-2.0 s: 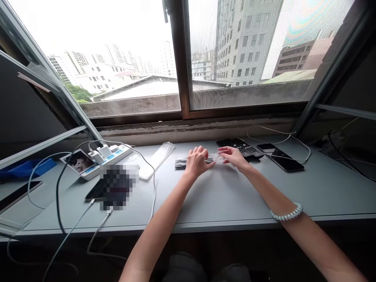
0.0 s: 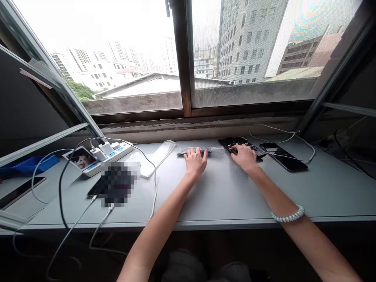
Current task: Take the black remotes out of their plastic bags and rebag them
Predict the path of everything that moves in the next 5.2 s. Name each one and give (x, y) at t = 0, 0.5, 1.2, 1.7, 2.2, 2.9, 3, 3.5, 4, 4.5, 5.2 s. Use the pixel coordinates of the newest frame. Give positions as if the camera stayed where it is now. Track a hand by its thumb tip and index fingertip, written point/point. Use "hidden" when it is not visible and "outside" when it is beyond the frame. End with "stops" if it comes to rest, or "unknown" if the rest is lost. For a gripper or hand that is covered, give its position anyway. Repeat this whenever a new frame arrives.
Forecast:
black remote with white buttons: (228, 146) (228, 146) (228, 146) (229, 148) (230, 148) (229, 148) (229, 148) (229, 147) (232, 138) (229, 141) (227, 142)
left hand: (206, 151)/(201, 155) (206, 153)/(202, 155) (181, 149)/(181, 148) (195, 154)/(196, 154) (202, 159)/(199, 150) (198, 155)/(196, 147) (195, 152)/(193, 145) (194, 155)/(190, 148) (187, 151)/(184, 146) (173, 153)/(171, 151) (174, 153)/(169, 150)
right hand: (234, 153)/(232, 149) (234, 153)/(232, 149) (234, 152)/(231, 149) (232, 155)/(229, 147) (231, 156)/(228, 147) (229, 156)/(228, 146) (230, 157)/(228, 146) (229, 155)/(229, 144) (233, 145)/(233, 134) (230, 145)/(229, 136) (229, 146)/(229, 138)

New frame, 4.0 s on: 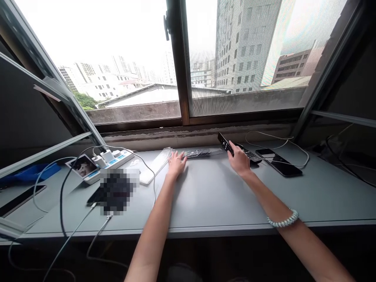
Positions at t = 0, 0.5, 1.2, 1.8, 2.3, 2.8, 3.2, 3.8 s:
black remote with white buttons: (227, 146) (224, 147) (223, 148) (223, 149) (223, 149) (223, 148) (222, 144) (219, 139)
empty clear plastic bag: hidden (159, 163) (159, 163) (160, 163) (161, 162) (167, 152) (178, 157) (183, 157)
left hand: (186, 158)/(183, 153) (173, 160)/(170, 158) (173, 160)/(169, 157) (175, 161)/(169, 159) (172, 161)/(171, 161) (172, 151)/(172, 140) (189, 159)/(194, 159) (192, 158)/(197, 152)

